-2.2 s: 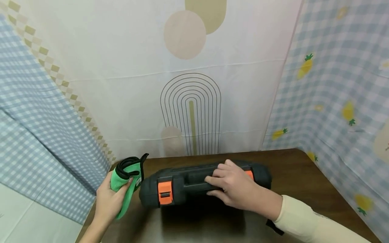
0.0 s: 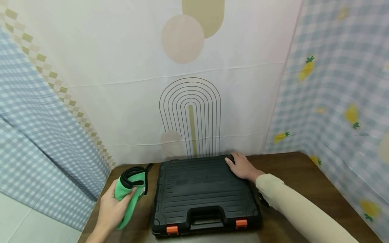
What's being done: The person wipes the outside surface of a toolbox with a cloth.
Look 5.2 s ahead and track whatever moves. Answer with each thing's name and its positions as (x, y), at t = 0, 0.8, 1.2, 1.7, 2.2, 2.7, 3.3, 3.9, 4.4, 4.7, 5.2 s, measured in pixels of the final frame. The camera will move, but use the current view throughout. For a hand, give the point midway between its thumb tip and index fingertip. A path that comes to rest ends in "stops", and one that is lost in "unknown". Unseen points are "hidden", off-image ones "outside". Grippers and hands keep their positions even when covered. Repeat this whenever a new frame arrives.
green cloth with black trim: (132, 190) (159, 205) (161, 208) (161, 211) (163, 206) (164, 190) (168, 173) (171, 173) (197, 173) (215, 173) (215, 174)
left hand: (135, 182) (164, 194) (177, 208) (180, 217) (181, 209) (181, 187) (183, 167) (187, 169) (215, 171) (231, 171) (234, 177)

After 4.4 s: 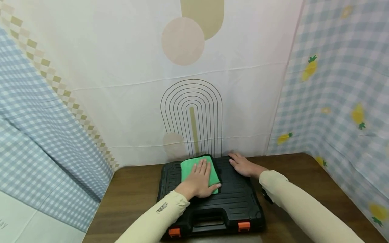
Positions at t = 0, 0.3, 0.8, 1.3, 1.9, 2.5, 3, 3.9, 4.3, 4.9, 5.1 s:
green cloth with black trim: (199, 175) (217, 175) (217, 176) (219, 189) (227, 208) (227, 209) (197, 210) (177, 206) (180, 190) (197, 171) (202, 167)
left hand: (217, 172) (233, 173) (236, 178) (239, 195) (248, 215) (240, 221) (211, 217) (193, 208) (196, 193) (212, 172) (217, 169)

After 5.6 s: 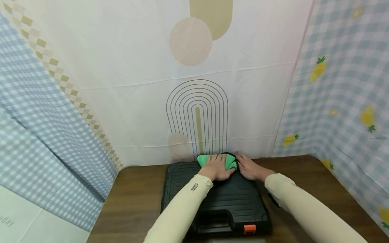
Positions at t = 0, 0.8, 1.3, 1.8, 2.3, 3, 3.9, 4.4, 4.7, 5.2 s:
green cloth with black trim: (217, 162) (217, 160) (202, 160) (178, 161) (171, 164) (167, 172) (161, 214) (167, 219) (185, 219) (215, 218)
left hand: (232, 161) (230, 158) (214, 157) (189, 157) (176, 158) (176, 168) (173, 216) (183, 219) (206, 226) (238, 225)

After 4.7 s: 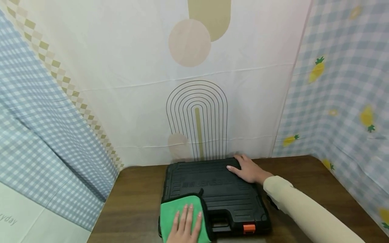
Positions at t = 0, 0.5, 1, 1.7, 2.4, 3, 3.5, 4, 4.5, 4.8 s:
green cloth with black trim: (184, 219) (214, 218) (216, 218) (216, 202) (219, 183) (216, 183) (193, 181) (180, 179) (180, 183) (178, 193)
left hand: (206, 225) (237, 224) (241, 226) (239, 201) (240, 178) (235, 178) (211, 174) (198, 172) (197, 178) (197, 189)

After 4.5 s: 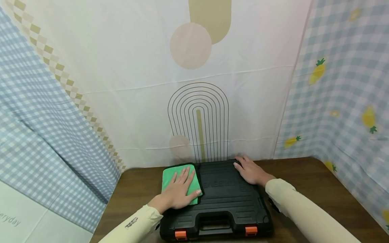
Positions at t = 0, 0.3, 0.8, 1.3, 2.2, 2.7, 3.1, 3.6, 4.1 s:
green cloth with black trim: (181, 184) (180, 195) (180, 208) (186, 203) (220, 197) (218, 181) (214, 167) (218, 161) (218, 160)
left hand: (198, 179) (199, 191) (198, 214) (207, 202) (242, 200) (234, 184) (228, 168) (231, 159) (231, 157)

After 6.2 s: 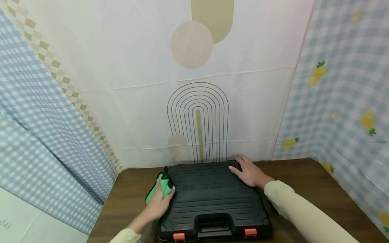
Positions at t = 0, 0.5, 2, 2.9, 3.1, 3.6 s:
green cloth with black trim: (160, 190) (157, 223) (218, 221) (215, 221) (214, 220) (188, 204)
left hand: (168, 182) (169, 220) (241, 236) (236, 237) (232, 235) (180, 207)

